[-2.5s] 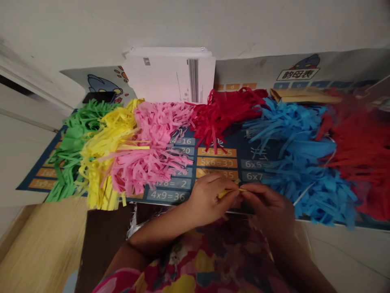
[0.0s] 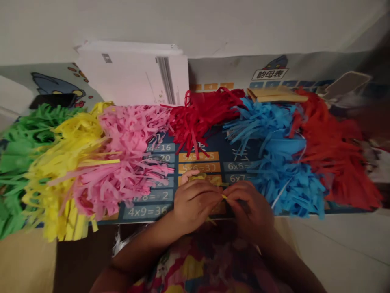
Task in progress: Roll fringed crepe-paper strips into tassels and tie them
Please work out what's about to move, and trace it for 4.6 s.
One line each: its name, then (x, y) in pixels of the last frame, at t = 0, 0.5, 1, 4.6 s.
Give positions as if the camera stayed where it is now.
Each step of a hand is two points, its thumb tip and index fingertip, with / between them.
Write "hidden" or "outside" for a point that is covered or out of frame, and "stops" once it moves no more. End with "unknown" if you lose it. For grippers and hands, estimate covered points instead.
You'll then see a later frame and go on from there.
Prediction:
yellow crepe-paper tassel: (212, 195) (210, 197) (201, 212) hidden
left hand: (216, 198)/(222, 200) (218, 199)/(218, 201) (210, 195)/(214, 193) outside
right hand: (230, 198)/(227, 202) (244, 177)/(240, 177) (291, 123)/(292, 133) unknown

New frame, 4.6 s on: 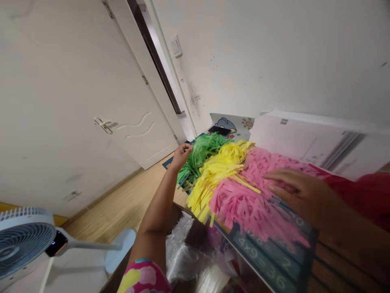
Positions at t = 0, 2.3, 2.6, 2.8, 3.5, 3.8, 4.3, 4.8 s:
light green fringed crepe-paper strip: hidden (368, 194) outside outside outside outside outside outside
left hand: (192, 148)/(192, 150) (335, 200)/(346, 205) outside outside outside (350, 285)/(346, 286) outside (352, 282)/(351, 284)

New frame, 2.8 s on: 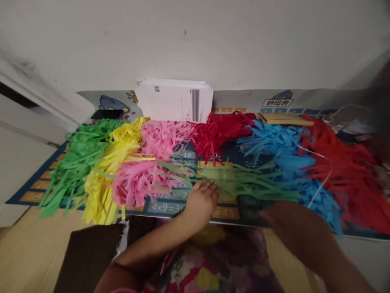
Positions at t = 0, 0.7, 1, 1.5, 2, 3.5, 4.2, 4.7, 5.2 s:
light green fringed crepe-paper strip: (224, 181) (225, 190) (223, 187) (224, 191) (224, 187) (225, 180) (222, 177) (221, 182) (224, 190)
left hand: (219, 194)/(221, 190) (217, 203)/(215, 205) (210, 186)/(210, 188) (216, 198)/(214, 200) (210, 184)/(211, 185) (214, 190)/(213, 188) (213, 184)/(212, 182) (211, 189)/(211, 186) (217, 195)/(216, 196)
right hand: (256, 211)/(255, 211) (236, 202)/(232, 207) (236, 183)/(238, 190) (240, 200)/(234, 200) (238, 184)/(241, 193) (235, 186)/(234, 184) (234, 181)/(230, 180) (232, 187)/(228, 187) (233, 194)/(230, 197)

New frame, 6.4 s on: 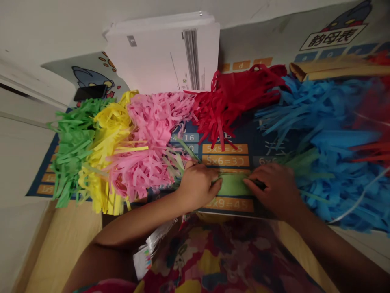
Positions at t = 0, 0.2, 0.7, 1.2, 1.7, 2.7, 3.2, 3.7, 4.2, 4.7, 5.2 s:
light green fringed crepe-paper strip: (234, 184) (234, 183) (234, 183) (236, 182) (232, 175) (233, 177) (227, 175) (229, 175) stops
left hand: (220, 179)/(213, 183) (219, 178)/(211, 183) (218, 178)/(214, 178) (231, 200)/(225, 189) (216, 182)/(215, 183) (219, 182)/(222, 179) (222, 180)/(221, 175) (213, 174)/(211, 176) (215, 175)/(219, 174) (228, 177)/(223, 176) (217, 173)/(217, 174)
right hand: (246, 175)/(250, 182) (245, 174)/(251, 182) (244, 172)/(249, 176) (247, 193)/(247, 195) (246, 178)/(246, 181) (248, 179)/(244, 180) (235, 179)/(236, 178) (246, 171)/(247, 174) (247, 172)/(243, 174) (237, 172)/(238, 175) (247, 172)/(246, 176)

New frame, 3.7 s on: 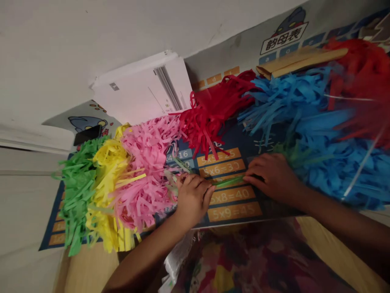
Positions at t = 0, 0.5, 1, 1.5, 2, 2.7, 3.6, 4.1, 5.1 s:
light green fringed crepe-paper strip: (229, 182) (231, 182) (231, 180) (231, 180) (229, 181) (227, 177) (245, 229) (235, 227) (244, 225)
left hand: (213, 185)/(212, 188) (215, 185)/(219, 184) (228, 185)/(224, 185) (217, 183)/(217, 184) (214, 181)/(214, 184) (226, 186)/(228, 184) (243, 205)/(247, 204) (237, 189)/(235, 193) (246, 190)/(249, 185)
right hand: (245, 175)/(247, 176) (245, 175)/(242, 178) (235, 178)/(238, 181) (245, 175)/(246, 179) (244, 174)/(246, 175) (231, 182)/(234, 185) (248, 204)/(253, 205) (258, 127)/(256, 129) (284, 151)/(276, 146)

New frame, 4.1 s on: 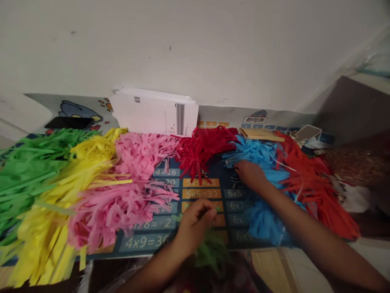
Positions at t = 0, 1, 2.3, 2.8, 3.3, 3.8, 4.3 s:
light green fringed crepe-paper strip: (210, 244) (217, 246) (222, 242) (222, 252) (230, 248) (227, 240) (223, 250)
thin white ribbon: (300, 187) (300, 187) (300, 187) (300, 187) (300, 187) (301, 198) (268, 206)
left hand: (218, 208)/(214, 214) (224, 211)/(225, 209) (231, 222)/(232, 221) (235, 227)/(233, 223) (238, 226)/(244, 224) (236, 222)/(239, 224) (231, 221)/(222, 216)
right hand: (236, 167)/(234, 168) (251, 188)/(247, 184) (236, 219)/(234, 221) (239, 222)/(235, 225) (244, 221)/(239, 222) (281, 172)/(279, 170) (278, 205)/(273, 210)

